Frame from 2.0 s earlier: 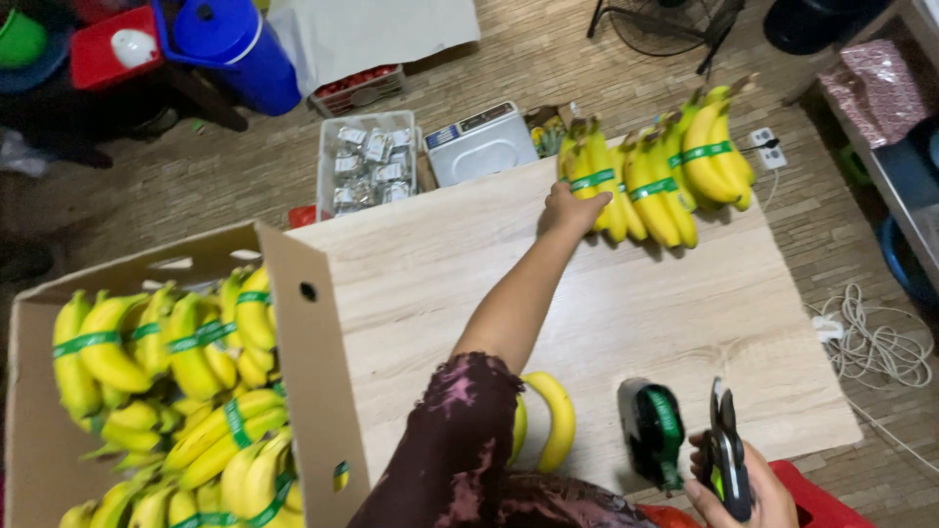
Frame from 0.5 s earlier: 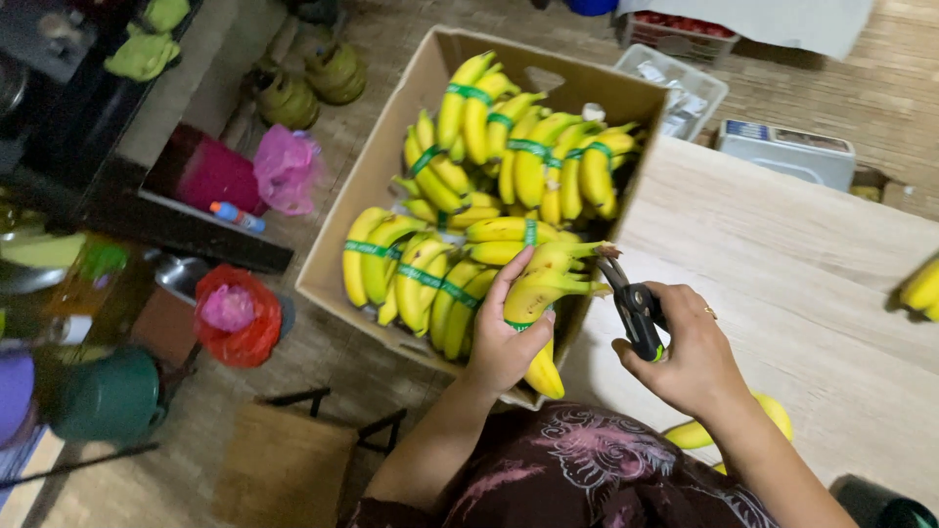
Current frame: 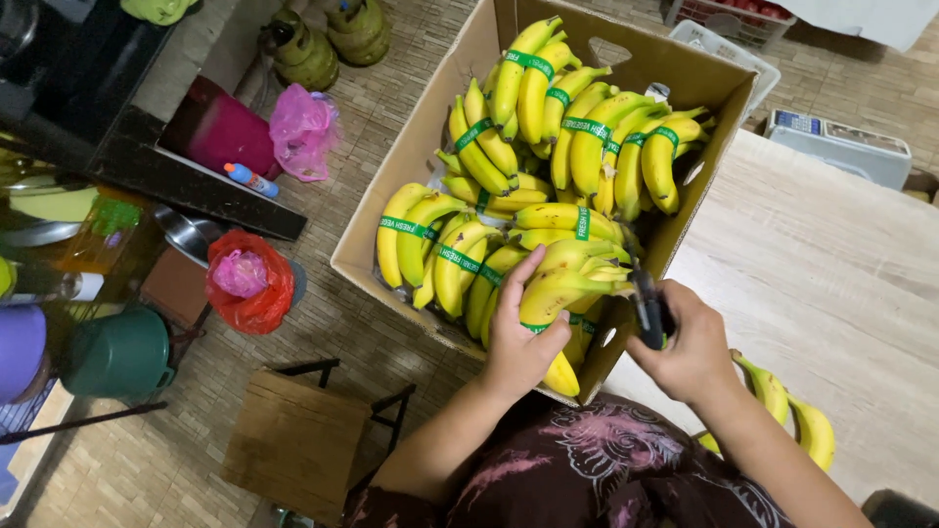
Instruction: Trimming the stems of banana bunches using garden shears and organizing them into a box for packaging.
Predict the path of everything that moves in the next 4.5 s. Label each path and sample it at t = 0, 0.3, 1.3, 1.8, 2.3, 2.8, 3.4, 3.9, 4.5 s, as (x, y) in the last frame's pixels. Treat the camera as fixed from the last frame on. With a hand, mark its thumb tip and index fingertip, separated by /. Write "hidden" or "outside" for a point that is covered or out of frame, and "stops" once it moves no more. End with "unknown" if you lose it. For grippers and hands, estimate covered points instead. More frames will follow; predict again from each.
black and green garden shears: (647, 308) (654, 340) (804, 427) outside outside (920, 466) (715, 289) (651, 281) (740, 318)
banana bunch with green tape: (555, 296) (549, 290) (575, 206) (541, 192) stops
banana bunch with green tape: outside outside outside outside outside (793, 311) (629, 315) (571, 321) (443, 182)
left hand: (561, 317)/(536, 243) (559, 302)/(527, 233) (545, 215)/(593, 183) (938, 316)/(907, 270) outside/(914, 290) (774, 339)/(761, 299) (633, 369)/(606, 278) (584, 370)/(552, 290) (460, 219)/(431, 180)
right hand: (629, 340)/(643, 297) (638, 379)/(644, 307) (762, 442)/(773, 414) outside/(868, 526) outside (881, 464)/(930, 441) (700, 334)/(736, 261) (643, 320)/(667, 267) (719, 347)/(737, 308)

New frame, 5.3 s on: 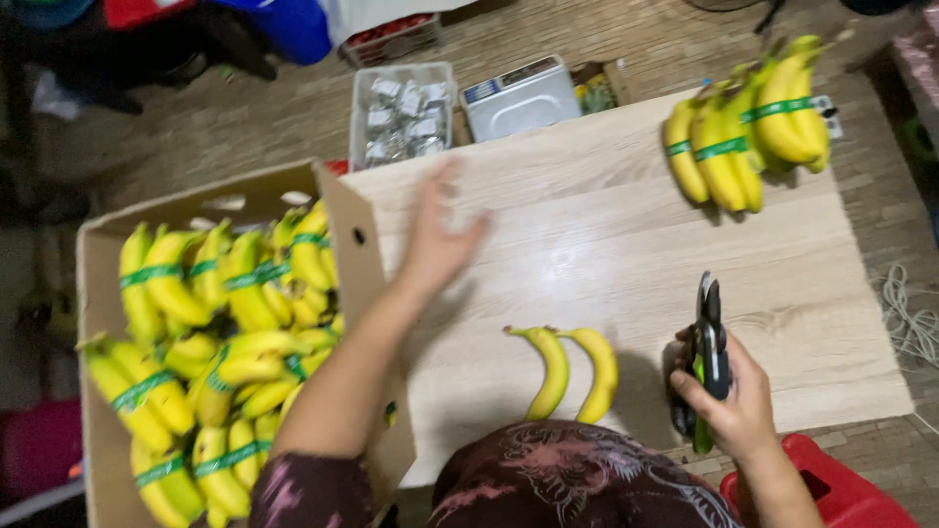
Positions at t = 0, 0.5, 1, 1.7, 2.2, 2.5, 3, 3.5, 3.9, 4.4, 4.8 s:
black and green garden shears: (710, 352) (803, 396) (754, 327) (439, 336) (393, 345) (378, 356) (375, 364) (455, 300) (668, 291) (882, 381) (859, 434)
banana bunch with green tape: (726, 151) (722, 154) (624, 206) (367, 416) (308, 453) (305, 450) (314, 446) (262, 440) (236, 433) stops
left hand: (483, 213)/(453, 167) (765, 166)/(666, 154) (653, 231)/(603, 189) (404, 451)/(356, 375) (341, 487)/(299, 413) (339, 479)/(295, 409) (358, 468)/(292, 411) (292, 483)/(258, 397) (273, 451)/(249, 400) (629, 230)/(605, 202) (702, 160)/(660, 164)
right hand: (675, 374)/(683, 340) (758, 412)/(773, 381) (724, 347)/(753, 304) (467, 369)/(438, 311) (420, 371)/(405, 334) (407, 385)/(375, 326) (406, 389)/(380, 334) (462, 338)/(449, 284) (635, 321)/(632, 284) (835, 398)/(828, 350) (805, 443)/(813, 407)

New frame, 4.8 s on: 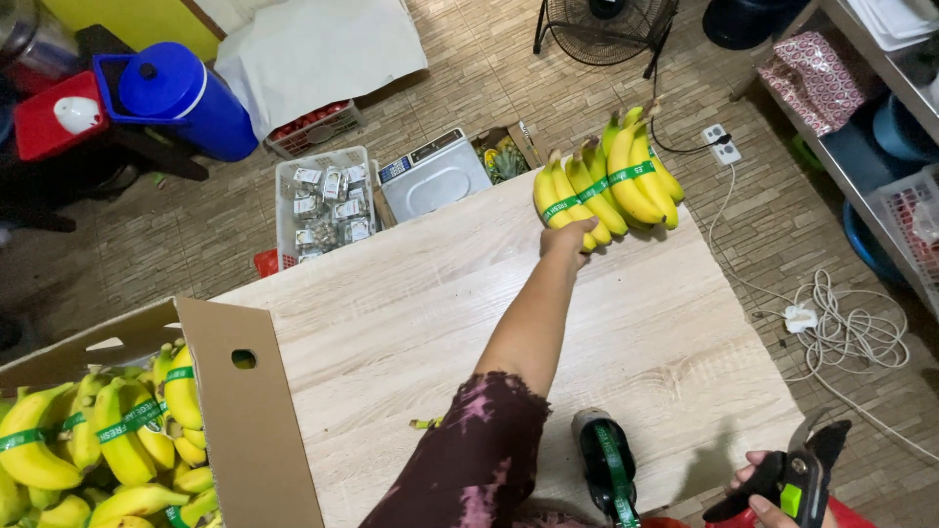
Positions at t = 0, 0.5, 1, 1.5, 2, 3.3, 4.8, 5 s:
black and green garden shears: (800, 477) (676, 385) (355, 405) (249, 483) (293, 462) (397, 448) (763, 446) (713, 389)
banana bunch with green tape: (565, 205) (466, 299) outside outside outside (39, 484) hidden (59, 486)
banana bunch with green tape: (635, 173) (635, 173) hidden hidden hidden hidden (630, 183) (554, 271)
left hand: (597, 221)/(564, 226) (489, 334)/(476, 304) outside/(226, 481) outside outside (88, 497)/(57, 458) (645, 210)/(603, 187) (564, 312)/(536, 233)
right hand: (751, 494)/(753, 451) (641, 415)/(647, 352) (382, 447)/(337, 385) (282, 520)/(226, 459) (307, 495)/(288, 445) (398, 481)/(382, 444) (730, 461)/(735, 422) (689, 414)/(701, 355)

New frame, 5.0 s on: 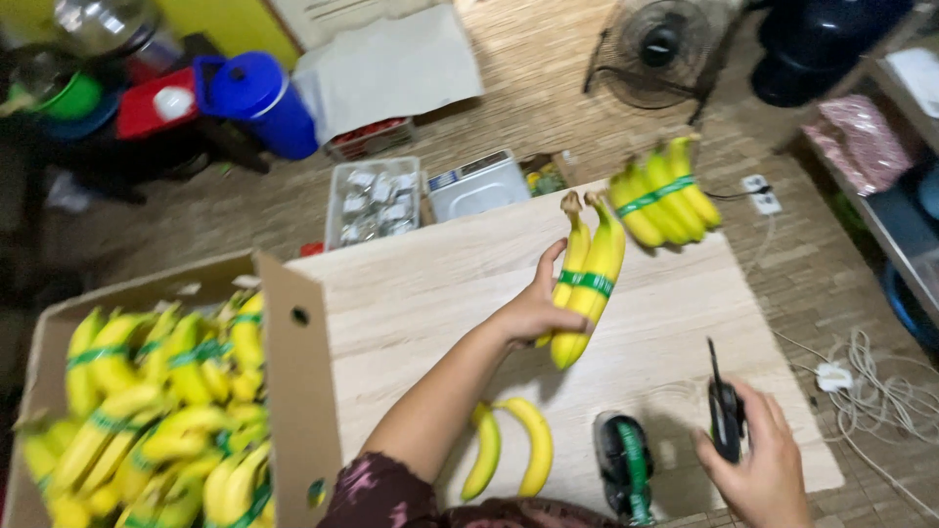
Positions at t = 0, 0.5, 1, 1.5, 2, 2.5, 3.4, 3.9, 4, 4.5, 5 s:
black and green garden shears: (725, 415) (404, 378) (329, 406) (308, 433) (385, 385) (612, 397) (837, 524) (708, 383) (635, 370) (344, 410) (311, 420)
banana bunch with green tape: (584, 285) (305, 450) (204, 521) (220, 515) outside outside stops
greenish banana bunch with green tape: (641, 205) hidden hidden hidden hidden hidden (635, 202) (498, 338) (454, 361) outside outside
left hand: (589, 324)/(569, 252) (305, 515)/(274, 395) outside/(174, 477) outside/(191, 460) outside/(219, 495) (362, 523)/(360, 474) (653, 216)/(637, 223) (469, 338)/(521, 304) (453, 373)/(483, 333) (239, 515)/(257, 478) outside/(199, 502)
right hand: (699, 438)/(716, 381) (423, 421)/(407, 356) (345, 443)/(342, 390) (332, 464)/(308, 406) (389, 418)/(382, 370) (583, 415)/(588, 370) outside/(810, 504) (680, 408)/(682, 367) (619, 400)/(622, 345) (356, 452)/(342, 386) (319, 460)/(316, 416)

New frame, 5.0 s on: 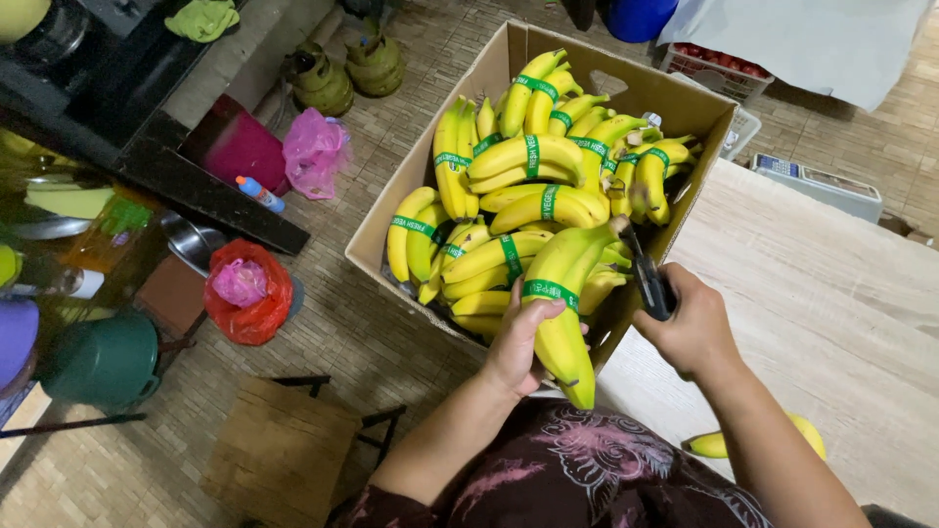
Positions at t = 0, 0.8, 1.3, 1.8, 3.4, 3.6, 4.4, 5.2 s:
black and green garden shears: (650, 283) (656, 302) (882, 433) outside outside outside (717, 323) (643, 283)
greenish banana bunch with green tape: (558, 296) (562, 276) (669, 131) (638, 156) stops
greenish banana bunch with green tape: outside outside outside outside outside outside (623, 287) (532, 261)
left hand: (563, 303)/(547, 269) (577, 295)/(546, 232) (657, 149)/(627, 115) outside outside (920, 425)/(909, 374) (645, 339)/(588, 265) (562, 305)/(503, 253)
right hand: (636, 318)/(648, 283) (644, 332)/(647, 308) (835, 448)/(838, 420) outside outside outside (692, 352)/(707, 304) (617, 312)/(625, 296)

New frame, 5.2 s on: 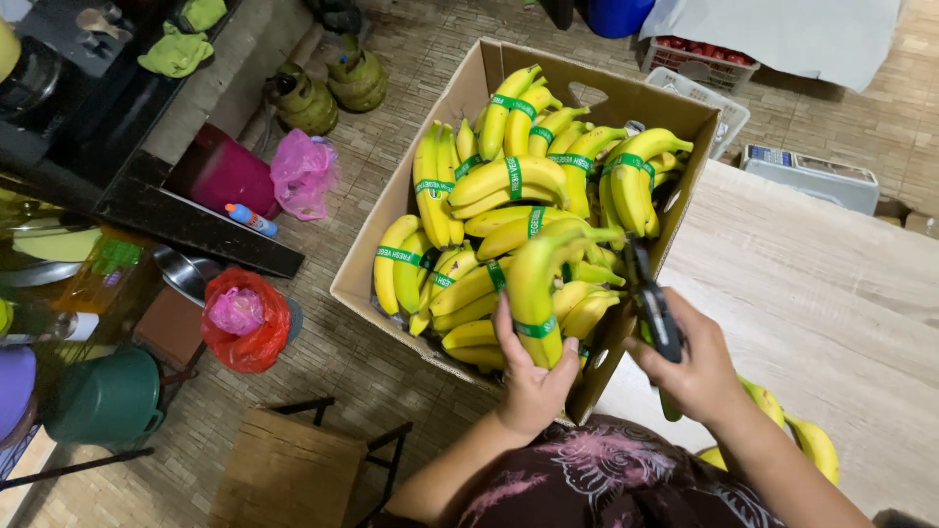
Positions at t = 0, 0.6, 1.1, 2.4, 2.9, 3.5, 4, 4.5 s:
black and green garden shears: (654, 311) (650, 308) (851, 347) (873, 386) stops
greenish banana bunch with green tape: (537, 301) (540, 310) (399, 247) (414, 260) stops
single greenish-yellow banana: (763, 403) (763, 403) (763, 403) (692, 396) (745, 465) (765, 500) (739, 479) (769, 524)
single yellow banana: (819, 447) (819, 447) (819, 447) (792, 468) (795, 505) outside (781, 521) outside
black dispenser with green tape: outside outside outside outside outside outside (865, 497) (891, 489)
left hand: (571, 340)/(507, 293) (579, 353)/(513, 302) (421, 283)/(382, 253) (715, 423)/(696, 387) (761, 499)/(785, 477) outside (749, 506)/(776, 505) outside
right hand: (629, 343)/(636, 325) (628, 340)/(625, 317) (808, 377)/(798, 341) (764, 448)/(786, 423) (777, 479)/(786, 448) outside (824, 493)/(897, 508) outside/(876, 521)

